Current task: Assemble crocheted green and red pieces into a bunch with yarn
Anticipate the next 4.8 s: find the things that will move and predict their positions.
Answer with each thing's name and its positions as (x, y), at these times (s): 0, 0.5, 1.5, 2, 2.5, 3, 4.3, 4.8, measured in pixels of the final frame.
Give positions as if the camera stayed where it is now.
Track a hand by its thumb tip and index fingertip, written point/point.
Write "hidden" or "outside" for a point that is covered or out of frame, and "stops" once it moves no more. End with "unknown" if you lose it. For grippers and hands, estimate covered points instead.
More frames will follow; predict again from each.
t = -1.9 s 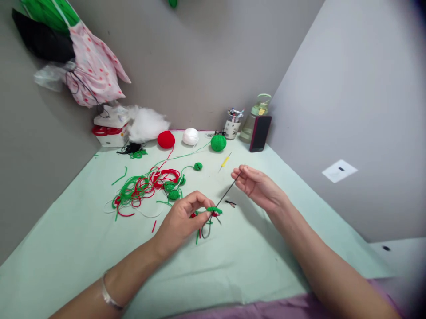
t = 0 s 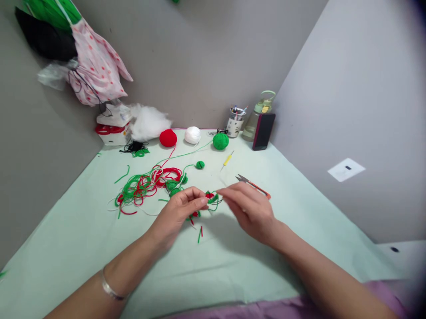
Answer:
black yarn strand: (216, 205) (256, 186) (220, 207) (220, 208) (219, 210) (218, 210) (216, 210) (246, 211)
metal sewing needle: (223, 183) (310, 136) (245, 179) (219, 196) (217, 197) (216, 194) hidden hidden
left hand: (209, 199)/(205, 203) (206, 197)/(200, 200) (208, 198)/(203, 200) (208, 198)/(205, 196) (208, 199)/(205, 197) (208, 197)/(205, 196) (211, 200)/(209, 199) (213, 207)/(207, 206)
right hand: (231, 197)/(219, 194) (306, 149)/(303, 151) (230, 196)/(220, 199) (229, 195)/(221, 199) (226, 196)/(220, 200) (227, 194)/(218, 197) (220, 198)/(218, 201) (224, 207)/(214, 210)

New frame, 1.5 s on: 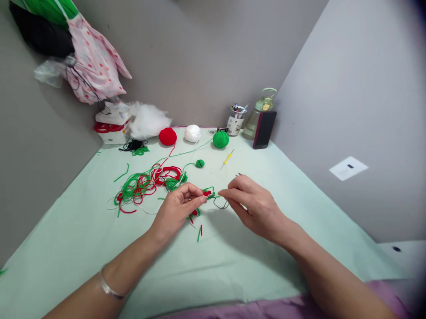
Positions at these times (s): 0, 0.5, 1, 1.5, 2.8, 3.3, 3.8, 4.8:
black yarn strand: (220, 206) (220, 207) (219, 209) (218, 209) (216, 209) (246, 210) (297, 210) (224, 214)
metal sewing needle: (245, 178) (219, 195) (217, 196) (216, 193) hidden hidden hidden (217, 182)
left hand: (208, 196)/(202, 198) (208, 197)/(205, 195) (208, 198)/(205, 196) (208, 196)/(204, 195) (211, 199)/(208, 198) (212, 206)/(206, 205) (204, 197)/(200, 197) (212, 203)/(211, 203)
right hand: (230, 195)/(220, 198) (229, 194)/(221, 198) (226, 195)/(220, 199) (227, 192)/(218, 195) (220, 197)/(218, 200) (224, 206)/(213, 209) outside (220, 198)/(222, 204)

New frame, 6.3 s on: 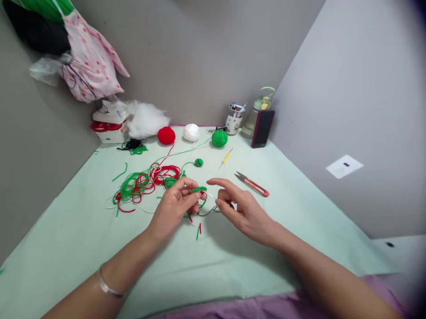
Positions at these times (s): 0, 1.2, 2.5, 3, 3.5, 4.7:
green and red crocheted piece: (200, 191) (201, 194) (207, 197) (204, 198) (199, 196) (211, 202)
black yarn strand: (209, 213) (209, 213) (220, 213) (219, 212) (211, 205) hidden
left hand: (201, 192)/(197, 191) (204, 196)/(200, 195) (210, 198)/(204, 197) (211, 200)/(206, 195) (204, 198)/(196, 195) (212, 201)/(207, 198)
right hand: (220, 201)/(208, 187) (218, 201)/(211, 198) (213, 197)/(209, 197) (218, 200)/(209, 203) (226, 207)/(216, 216) (212, 196)/(209, 199)

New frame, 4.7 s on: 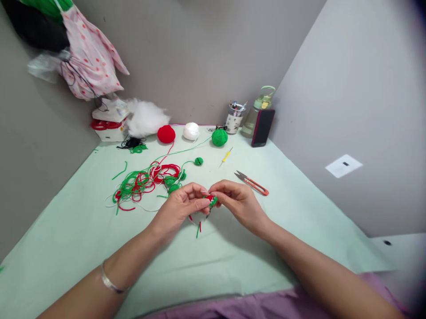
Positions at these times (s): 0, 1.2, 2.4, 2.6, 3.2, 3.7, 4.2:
green and red crocheted piece: (211, 200) (206, 195) (212, 204) (213, 205) (208, 197) (203, 199) (203, 192)
black yarn strand: hidden (212, 191) hidden hidden hidden (209, 210) (219, 213)
metal sewing needle: hidden (213, 190) hidden hidden hidden hidden (233, 201)
left hand: (212, 199)/(206, 197) (208, 196)/(202, 193) (212, 202)/(211, 199) (212, 203)/(212, 200) (211, 196)/(205, 194) (209, 200)/(200, 195) (204, 193)/(197, 190)
right hand: (211, 194)/(208, 198) (225, 190)/(217, 194) (222, 198)/(213, 201) (223, 198)/(215, 203) (219, 198)/(207, 195) (223, 224)/(216, 233) (240, 197)/(239, 204)

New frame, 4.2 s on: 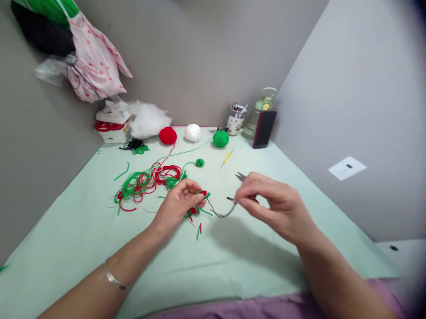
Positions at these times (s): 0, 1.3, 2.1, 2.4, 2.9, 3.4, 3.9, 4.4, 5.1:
green and red crocheted piece: (204, 194) (211, 197) (208, 200) (206, 205) (213, 210) (209, 209) (213, 219) (216, 224) (206, 200)
black yarn strand: (220, 215) (217, 203) (211, 204) (207, 212) (215, 218) (205, 227) (234, 197) (239, 188) (219, 189)
metal sewing needle: (234, 203) (218, 195) hidden hidden (213, 201) (213, 199) hidden hidden (214, 168)
left hand: (205, 194)/(198, 191) (208, 196)/(209, 193) (209, 197)/(207, 194) (209, 197)/(206, 189) (217, 209)/(212, 200) (220, 210)/(214, 203) (220, 219)/(213, 210) (222, 224)/(222, 217) (209, 202)/(212, 186)
right hand: (241, 199)/(240, 206) (225, 193)/(221, 198) (217, 198)/(212, 196) (211, 202)/(205, 198) (213, 196)/(215, 199) (218, 187)/(219, 191) (256, 158)/(261, 162) (255, 158)/(258, 159) (246, 171)/(240, 180)

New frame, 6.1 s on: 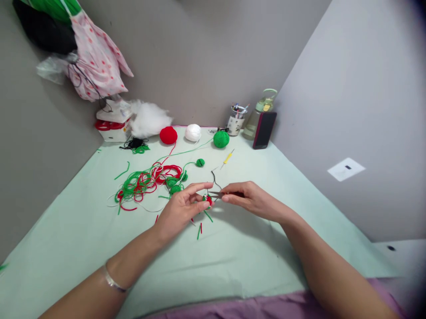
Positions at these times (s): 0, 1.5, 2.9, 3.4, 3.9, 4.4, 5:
green and red crocheted piece: (208, 201) (209, 205) (200, 197) (166, 164) (224, 226) stops
black yarn strand: (217, 184) (215, 184) (211, 179) (217, 151) (205, 180) (96, 88) hidden
orange thread snips: (225, 195) (223, 200) (270, 172) stops
left hand: (212, 203)/(213, 186) (214, 208)/(215, 191) (205, 197)/(208, 181) (165, 162)/(163, 156) (213, 209)/(215, 189) (82, 91)/(88, 91) (133, 149)/(132, 150)
right hand: (223, 197)/(221, 203) (220, 203)/(221, 207) (226, 167)/(221, 168) (266, 153)/(262, 154) (253, 155)/(250, 157) (244, 157)/(242, 162) (241, 159)/(239, 164)

